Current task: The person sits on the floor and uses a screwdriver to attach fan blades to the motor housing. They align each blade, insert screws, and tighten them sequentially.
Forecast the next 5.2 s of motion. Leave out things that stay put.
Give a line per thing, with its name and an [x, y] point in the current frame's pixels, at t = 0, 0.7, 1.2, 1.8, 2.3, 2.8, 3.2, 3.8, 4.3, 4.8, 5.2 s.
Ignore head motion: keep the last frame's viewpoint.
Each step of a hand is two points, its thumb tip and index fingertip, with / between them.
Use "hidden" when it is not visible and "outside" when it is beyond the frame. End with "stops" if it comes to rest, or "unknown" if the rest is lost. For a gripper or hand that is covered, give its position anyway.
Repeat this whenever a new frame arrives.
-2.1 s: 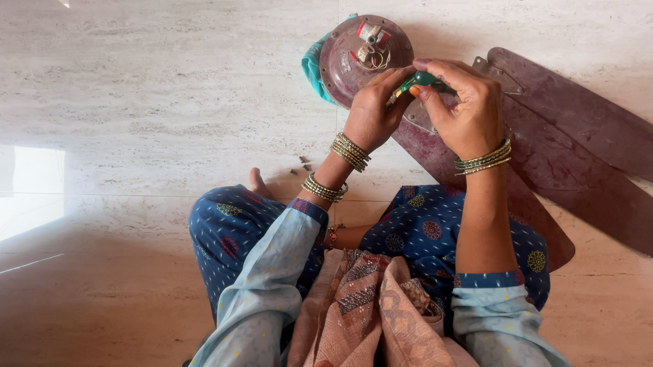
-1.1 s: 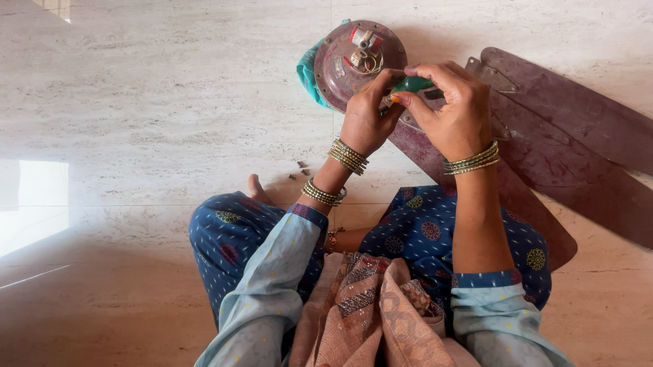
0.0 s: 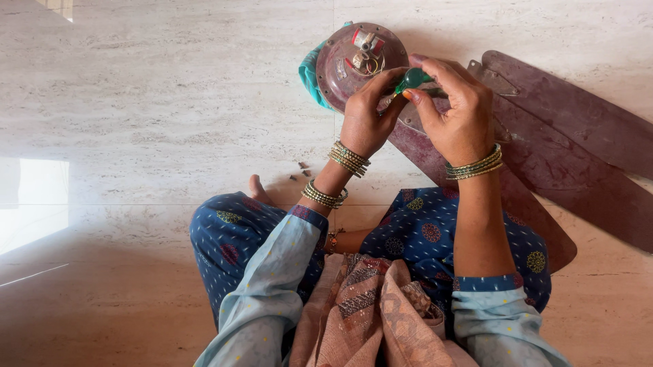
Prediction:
green-handled screwdriver: [407, 84] [406, 84] [406, 84] [408, 83] [405, 85] [406, 88] [407, 90] [406, 91] [390, 88] [295, 157] [316, 153]
left hand: [407, 98]/[404, 69] [406, 96]/[406, 67] [405, 98]/[406, 67] [405, 98]/[408, 67] [405, 97]/[407, 65] [409, 100]/[405, 70] [410, 102]/[405, 76] [406, 105]/[402, 73] [390, 91]/[382, 69] [272, 136]/[282, 133] [302, 128]/[307, 126]
right hand: [410, 90]/[414, 61] [404, 89]/[417, 66] [404, 89]/[418, 67] [405, 89]/[421, 68] [406, 89]/[415, 67] [401, 91]/[418, 70] [398, 93]/[417, 74] [393, 95]/[411, 76] [415, 83]/[429, 61] [400, 111]/[402, 100] [392, 101]/[389, 92]

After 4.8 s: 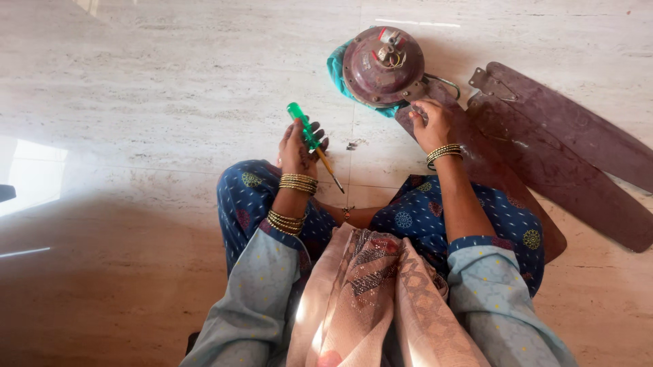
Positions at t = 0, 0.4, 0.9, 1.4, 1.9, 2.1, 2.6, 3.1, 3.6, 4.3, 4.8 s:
green-handled screwdriver: [313, 143] [332, 143] [336, 143] [345, 125] [379, 139] [384, 147] [438, 106] [433, 93] [432, 87] [415, 81] [413, 83]
left hand: [296, 120]/[304, 120] [323, 117]/[326, 118] [329, 119]/[331, 119] [344, 123]/[346, 121] [371, 144]/[367, 142] [375, 146]/[372, 140] [369, 134]/[357, 124] stops
right hand: [412, 113]/[414, 103] [406, 102]/[404, 94] [401, 100]/[402, 101] [382, 103]/[391, 94] [400, 133]/[404, 125] [390, 155]/[393, 143] [449, 112]/[449, 103] [453, 98]/[446, 92] [459, 87]/[445, 87] [437, 74]/[434, 75] [415, 72]/[424, 66]

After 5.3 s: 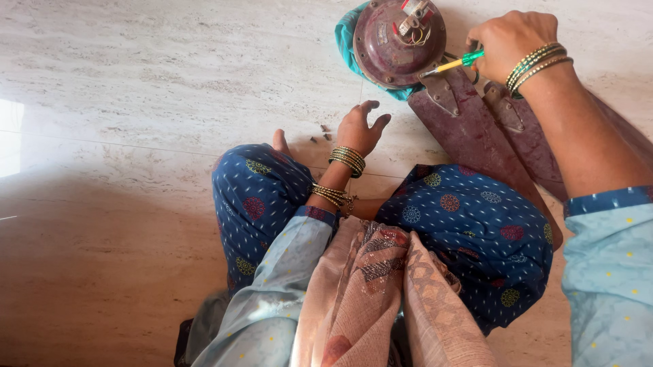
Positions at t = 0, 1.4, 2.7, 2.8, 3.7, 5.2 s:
green-handled screwdriver: [461, 61] [453, 66] [449, 65] [448, 67] [465, 75] [443, 74]
right hand: [476, 64]/[473, 50] [478, 64]/[476, 65] [468, 65]/[471, 63] [464, 68]/[469, 63] [477, 73]/[484, 71] [465, 68]/[460, 67]

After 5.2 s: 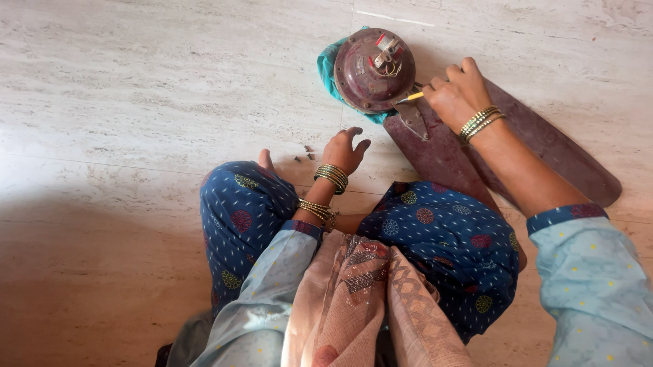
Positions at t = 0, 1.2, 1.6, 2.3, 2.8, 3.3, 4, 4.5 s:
green-handled screwdriver: [417, 96] [426, 106] [375, 156] [346, 191] stops
maroon fan blade: [449, 169] [449, 169] [449, 169] [449, 169] [449, 169] [449, 169] [449, 169] [494, 200]
small metal screw: hidden hidden hidden hidden hidden [340, 158] [373, 142] [432, 101]
left hand: [367, 142]/[359, 132] [354, 132]/[348, 126] [316, 125]/[313, 123] [293, 137]/[295, 134] [307, 136]/[302, 135] [309, 138]/[315, 135] [334, 141]/[333, 140] [408, 147]/[410, 143]
right hand: [435, 92]/[431, 91] [429, 111]/[432, 108] [371, 169]/[374, 158] [348, 182]/[353, 167] [374, 151]/[387, 146] [346, 159]/[340, 155] [373, 141]/[373, 136] [437, 104]/[433, 98]

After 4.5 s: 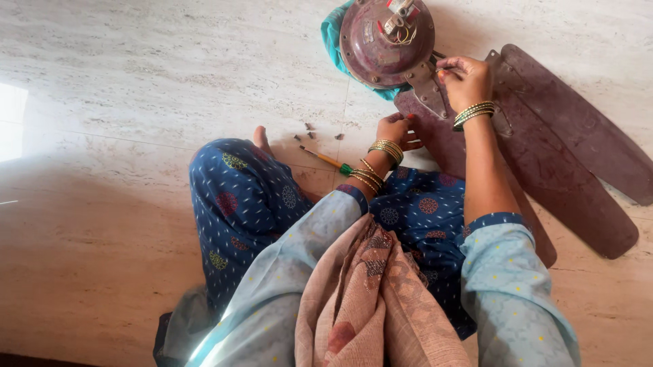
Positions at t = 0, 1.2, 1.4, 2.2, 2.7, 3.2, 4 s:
maroon fan blade: [500, 178] [507, 153] stops
small metal screw: [439, 67] [421, 57] [420, 55] [426, 59] [422, 57] [425, 57] [421, 61]
right hand: [444, 71]/[440, 64] [427, 54]/[423, 51] [422, 53]/[426, 50] [429, 61]/[427, 53] stops

